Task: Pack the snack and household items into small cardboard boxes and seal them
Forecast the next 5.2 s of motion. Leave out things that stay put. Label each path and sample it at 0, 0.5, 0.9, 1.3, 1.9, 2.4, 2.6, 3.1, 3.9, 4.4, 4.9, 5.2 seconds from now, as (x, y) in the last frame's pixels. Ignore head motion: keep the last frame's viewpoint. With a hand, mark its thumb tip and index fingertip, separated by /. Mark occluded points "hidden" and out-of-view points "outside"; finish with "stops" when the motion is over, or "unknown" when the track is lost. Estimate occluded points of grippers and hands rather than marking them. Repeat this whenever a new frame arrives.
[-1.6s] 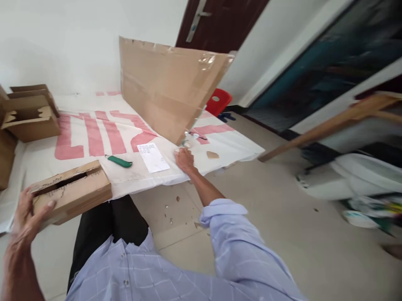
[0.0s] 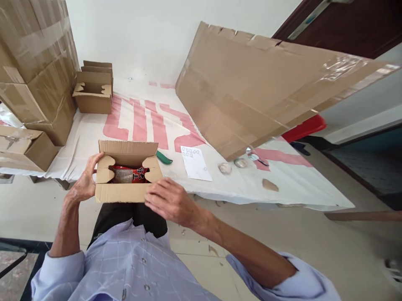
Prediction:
small cardboard box: (128, 173) (127, 175) (129, 174) (127, 173) (127, 159) (130, 167) (130, 167) (130, 167) (130, 167) (130, 167) (129, 158) (125, 151)
red snack packet: (129, 175) (129, 175) (128, 177) (127, 176) (140, 131) (134, 134) (127, 118) (128, 103) (130, 82) (135, 34) (87, 115) (90, 110)
left hand: (112, 188)/(105, 153) (113, 191)/(105, 156) (116, 192)/(107, 156) (114, 192)/(105, 157) (114, 171)/(103, 137) (111, 147)/(109, 125) (117, 134)/(108, 117) (117, 109)/(113, 102) (113, 91)/(103, 86) (94, 49)/(68, 42) (83, 116)/(71, 119) (83, 110)/(80, 114)
right hand: (147, 200)/(145, 202) (135, 178)/(137, 178) (145, 176)/(145, 176) (142, 169)/(142, 174) (166, 119)/(165, 125) (163, 112)/(167, 117) (166, 103)/(162, 91) (151, 99)/(145, 108) (166, 75)/(151, 95) (204, 24)/(167, 68) (141, 141)/(143, 141) (136, 135)/(149, 141)

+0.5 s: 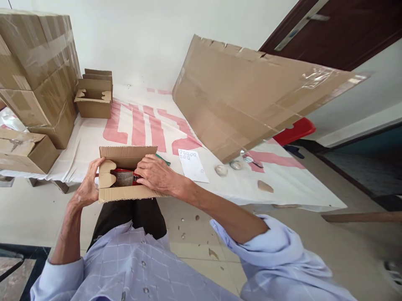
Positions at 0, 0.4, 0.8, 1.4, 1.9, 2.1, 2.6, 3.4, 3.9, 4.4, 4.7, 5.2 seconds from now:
small cardboard box: (128, 175) (129, 174) (127, 173) (127, 160) (131, 165) (131, 165) (131, 165) (131, 165) (131, 165) (129, 159) (125, 153) (102, 128)
red snack packet: (126, 177) (128, 178) (127, 176) (139, 134) (134, 135) (128, 121) (128, 107) (131, 89) (136, 49) (89, 118) (92, 114) (106, 106)
left hand: (114, 191)/(106, 158) (116, 192)/(108, 158) (115, 192)/(106, 158) (114, 172)/(104, 139) (113, 147)/(110, 127) (119, 135)/(110, 120) (118, 113)/(115, 107) (114, 96)/(105, 92) (101, 62)/(77, 55) (85, 120)/(73, 122) (85, 114)/(81, 118) (71, 126)/(70, 125)
right hand: (135, 179)/(137, 179) (145, 177)/(144, 177) (142, 170)/(142, 175) (164, 122)/(163, 128) (160, 115)/(164, 120) (162, 108)/(159, 97) (149, 104)/(144, 112) (162, 83)/(150, 100) (193, 43)/(163, 77) (140, 143)/(142, 143) (136, 138)/(148, 143) (116, 121)/(124, 125)

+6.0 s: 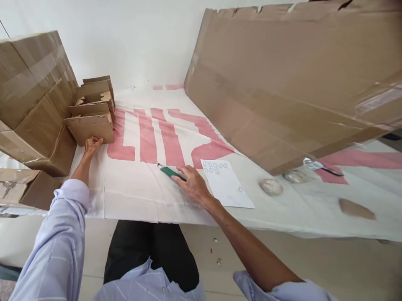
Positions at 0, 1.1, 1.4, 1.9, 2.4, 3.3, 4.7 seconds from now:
green utility knife: (172, 173) (168, 176) (168, 175) (168, 176) (168, 179) (178, 228) (178, 228)
small cardboard box: (26, 189) (26, 189) (39, 193) (73, 189) (115, 190) (137, 195) (145, 205)
small white sticker: hidden hidden hidden hidden hidden (129, 201) (151, 201)
right hand: (173, 175)/(173, 171) (171, 181)/(171, 179) (170, 181)/(171, 179) (170, 181)/(170, 179) (169, 180)/(167, 174) (163, 200)/(152, 191) (151, 197)/(150, 202)

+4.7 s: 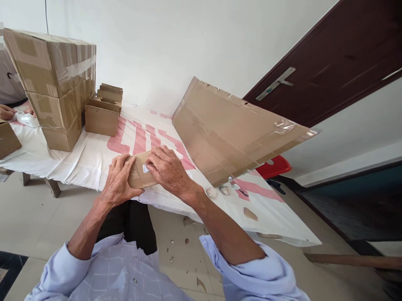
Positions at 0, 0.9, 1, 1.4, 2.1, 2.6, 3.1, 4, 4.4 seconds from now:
small cardboard box: (142, 170) (143, 168) (139, 166) (116, 165) (125, 164) stops
small white sticker: (146, 169) (148, 166) (151, 164) (154, 171) (149, 186) (150, 188) (151, 190) stops
left hand: (139, 189)/(138, 159) (137, 187)/(137, 157) (132, 184)/(129, 155) (97, 174)/(93, 157) (153, 190)/(149, 194) (155, 189)/(148, 197) (157, 192)/(150, 199) stops
right hand: (148, 163)/(146, 167) (152, 160)/(151, 167) (155, 159)/(156, 165) (157, 168)/(159, 174) (151, 181)/(152, 187) (150, 193)/(147, 198) (154, 193)/(151, 198) (155, 192)/(154, 200) (155, 194)/(157, 202)

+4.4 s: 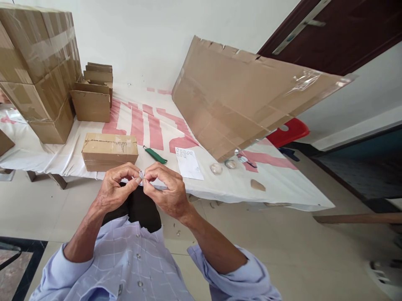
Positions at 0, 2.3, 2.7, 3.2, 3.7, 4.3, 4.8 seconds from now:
green utility knife: (155, 156) (155, 156) (155, 156) (155, 156) (159, 146) (160, 141) hidden
small cardboard box: (110, 151) (110, 152) (126, 158) (127, 160) stops
small white sticker: (141, 176) (189, 151) (189, 154) hidden hidden hidden hidden
left hand: (144, 178)/(141, 186) (104, 161)/(87, 138) (113, 169)/(101, 141) (110, 171)/(99, 150) (110, 171)/(100, 158) (111, 170)/(108, 153) (114, 175)/(109, 147)
right hand: (146, 178)/(147, 187) (192, 152)/(190, 153) (191, 154)/(186, 156) (161, 149)/(161, 150) (161, 149)/(159, 153) (158, 142)/(160, 149) unknown

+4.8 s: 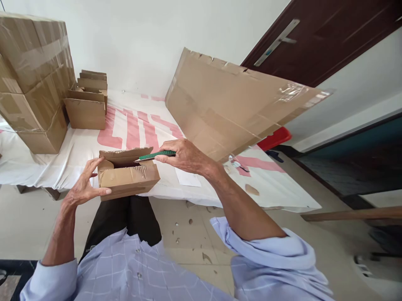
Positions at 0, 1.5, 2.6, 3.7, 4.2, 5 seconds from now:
small cardboard box: (128, 174) (117, 173) hidden hidden (118, 171) (117, 171)
left hand: (112, 189)/(106, 158) (101, 187)/(96, 161) unknown

